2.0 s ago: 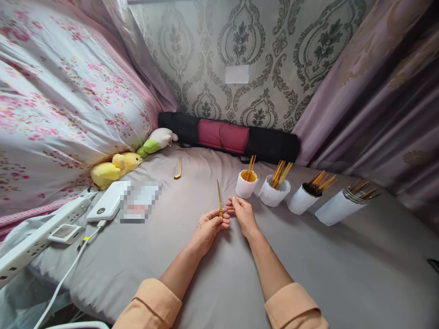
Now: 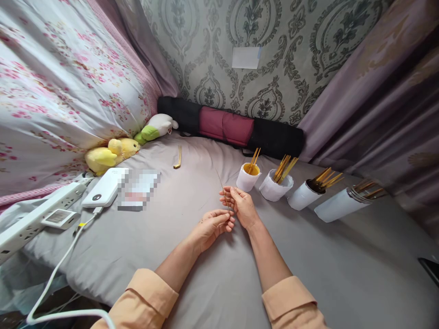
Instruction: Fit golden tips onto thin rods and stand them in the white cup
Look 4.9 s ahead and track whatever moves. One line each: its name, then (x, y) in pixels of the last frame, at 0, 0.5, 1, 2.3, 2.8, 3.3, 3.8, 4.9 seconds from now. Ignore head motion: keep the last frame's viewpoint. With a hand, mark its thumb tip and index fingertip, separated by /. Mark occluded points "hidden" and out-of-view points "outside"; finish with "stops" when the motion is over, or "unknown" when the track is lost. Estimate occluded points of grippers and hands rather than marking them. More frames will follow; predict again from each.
slim golden utensil: (225, 194) (228, 194) (230, 195) (244, 198) (246, 199) (248, 200) (250, 201) (251, 197)
left hand: (231, 215)/(234, 214) (229, 215)/(230, 213) (228, 220)/(230, 211) (233, 221)/(236, 214) (235, 225)/(237, 216) (237, 227)/(238, 217) (236, 225)/(238, 218) (235, 221)/(238, 217)
right hand: (233, 188)/(225, 189) (234, 188)/(227, 187) (239, 186)/(231, 185) (260, 180)/(260, 169) (264, 180)/(262, 172) (268, 180)/(265, 173) (270, 179)/(267, 174) (273, 171)/(273, 170)

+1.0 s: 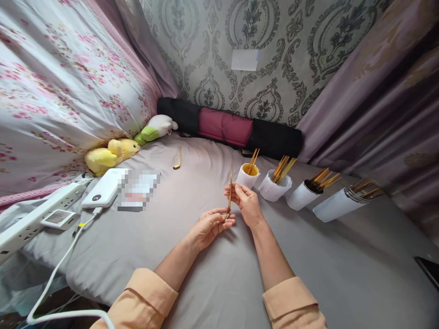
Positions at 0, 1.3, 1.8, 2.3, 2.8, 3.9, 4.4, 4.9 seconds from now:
slim golden utensil: (230, 195) (243, 198) (245, 199) (247, 200) (249, 201) (251, 197) (264, 180) (274, 167)
left hand: (227, 220)/(230, 211) (232, 221)/(235, 214) (235, 224)/(237, 215) (236, 227)/(237, 217) (236, 225)/(238, 218) (234, 221)/(237, 217) (227, 213)/(231, 210) (225, 210)/(230, 208)
right hand: (238, 186)/(230, 185) (259, 180)/(259, 170) (263, 180)/(261, 172) (267, 180)/(263, 174) (269, 179)/(266, 175) (272, 171)/(271, 171) (293, 159)/(293, 158) (309, 152)/(311, 151)

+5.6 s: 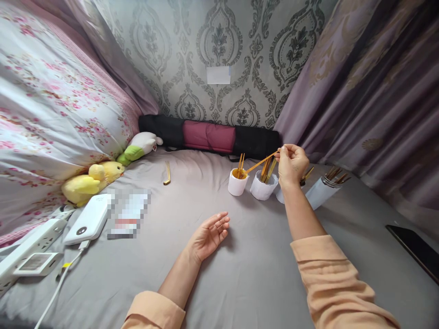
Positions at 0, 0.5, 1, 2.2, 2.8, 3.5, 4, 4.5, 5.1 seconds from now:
slim golden utensil: (261, 163) (254, 164) (248, 167) (244, 165) stops
right hand: (285, 147)/(284, 146) (268, 148)/(266, 147) (257, 152)/(254, 150) (250, 156)/(247, 152) (249, 158)/(247, 153) (252, 160)/(249, 155) (256, 162)/(253, 158) (261, 169)/(259, 165) (253, 184)/(251, 181)

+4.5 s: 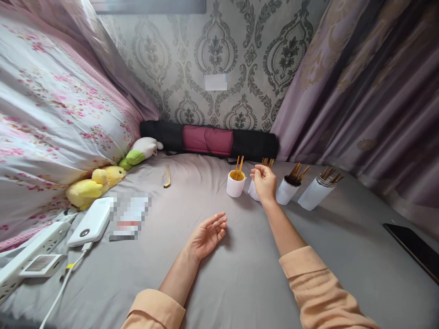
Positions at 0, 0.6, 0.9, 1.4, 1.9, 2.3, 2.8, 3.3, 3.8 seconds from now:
left hand: (218, 217)/(224, 214) (218, 218)/(223, 214) (218, 219)/(223, 214) (219, 218)/(222, 214) (209, 204)/(209, 202) (195, 192)/(194, 192) (181, 184)/(179, 182) (171, 186)/(171, 183) (168, 183)/(169, 181)
right hand: (257, 171)/(255, 167) (250, 185)/(247, 182) (232, 199)/(230, 197) (229, 203)/(225, 204) stops

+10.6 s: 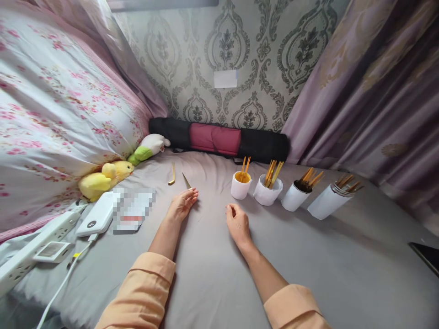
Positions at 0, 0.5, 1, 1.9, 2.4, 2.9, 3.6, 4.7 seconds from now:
slim golden utensil: (187, 184) (193, 188) (200, 191) (209, 192) (214, 189) (222, 190) (228, 206) (229, 207)
left hand: (194, 191)/(194, 189) (201, 199)/(200, 194) (209, 205)/(209, 200) (218, 214)/(219, 209) (216, 216)/(220, 211) (212, 217)/(220, 210) (210, 221)/(220, 211) (216, 219)/(219, 212)

